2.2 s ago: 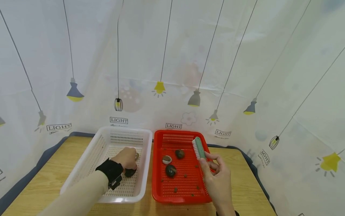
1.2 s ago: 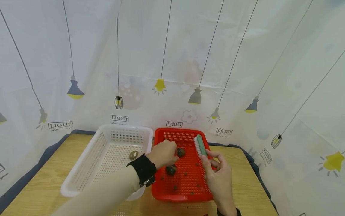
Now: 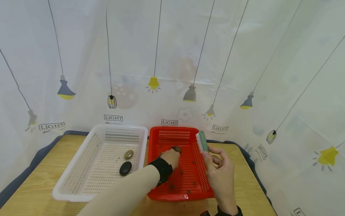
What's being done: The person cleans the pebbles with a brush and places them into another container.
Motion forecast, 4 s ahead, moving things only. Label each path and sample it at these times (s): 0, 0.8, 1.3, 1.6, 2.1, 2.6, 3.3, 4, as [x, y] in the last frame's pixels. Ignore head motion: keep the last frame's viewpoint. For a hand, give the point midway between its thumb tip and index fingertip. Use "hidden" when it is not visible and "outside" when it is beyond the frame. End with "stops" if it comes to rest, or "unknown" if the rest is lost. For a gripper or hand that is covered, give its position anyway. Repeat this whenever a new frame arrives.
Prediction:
green scrub brush with white bristles: [203, 144] [201, 145] [192, 147] [184, 151] [179, 153] [178, 155] [173, 157] [174, 156]
dark green-black pebble: hidden hidden [176, 156] [174, 158] [169, 158] [168, 158] [165, 162] [163, 156]
left hand: [177, 160] [178, 161] [180, 155] [177, 151] [172, 151] [169, 151] [165, 154] [163, 149]
right hand: [204, 147] [202, 147] [194, 150] [187, 153] [182, 156] [180, 157] [174, 161] [175, 160]

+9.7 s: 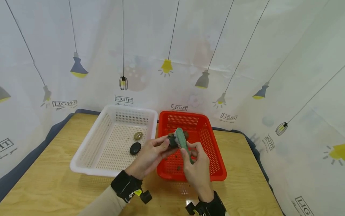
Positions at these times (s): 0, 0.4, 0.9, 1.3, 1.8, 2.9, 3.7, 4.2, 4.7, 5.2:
green scrub brush with white bristles: [182, 141] [183, 139] [193, 137] [186, 139] [183, 142] stops
right hand: [183, 145] [184, 144] [195, 140] [189, 144] [186, 147] stops

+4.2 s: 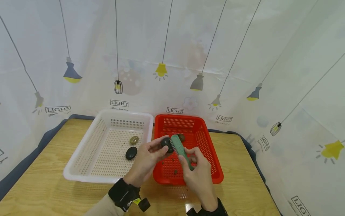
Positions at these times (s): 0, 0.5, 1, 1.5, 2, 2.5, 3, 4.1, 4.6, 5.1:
green scrub brush with white bristles: [179, 148] [180, 147] [179, 146] [179, 146] [179, 146] [179, 146] [182, 144] [191, 141] [193, 140] [196, 139]
dark green-black pebble: [167, 145] [168, 146] [167, 145] [169, 147] [169, 146] [170, 148] [171, 150] [172, 149] [167, 146] [140, 132]
left hand: [169, 141] [169, 141] [168, 140] [169, 141] [169, 141] [170, 143] [172, 143] [174, 145] [171, 143] [145, 130]
right hand: [180, 152] [181, 151] [181, 151] [181, 150] [181, 150] [181, 150] [183, 148] [193, 145] [195, 144] [198, 143]

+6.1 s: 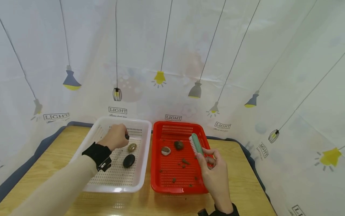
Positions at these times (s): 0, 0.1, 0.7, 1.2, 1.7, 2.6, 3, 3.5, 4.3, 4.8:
green scrub brush with white bristles: [196, 145] [196, 145] [195, 145] [196, 144] [199, 144] [204, 142] [205, 142] [205, 142] [202, 143] [188, 146]
dark green-black pebble: [127, 136] [127, 138] [124, 154] stops
muddy white pebble: [166, 151] [166, 151] [166, 151] [166, 151] hidden hidden hidden hidden [180, 145] [175, 146]
left hand: [128, 139] [128, 141] [129, 147] [155, 135] [180, 145] [174, 148] [172, 148] [174, 147] [183, 146] [176, 142]
right hand: [198, 149] [198, 149] [197, 149] [197, 148] [201, 147] [206, 146] [206, 146] [207, 146] [203, 147] [190, 150]

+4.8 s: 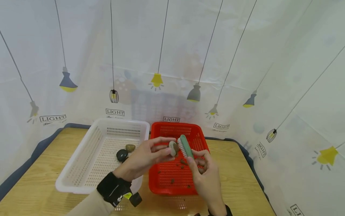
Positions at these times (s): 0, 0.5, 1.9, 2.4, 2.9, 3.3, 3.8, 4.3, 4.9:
green scrub brush with white bristles: [185, 148] [175, 153] [172, 154] [171, 155] [170, 155] [168, 157] [172, 155] [172, 156] [169, 156]
muddy white pebble: [173, 148] [166, 150] [164, 152] [163, 153] [163, 153] stops
left hand: [174, 144] [168, 146] stops
right hand: [188, 152] [178, 158] [175, 160] stops

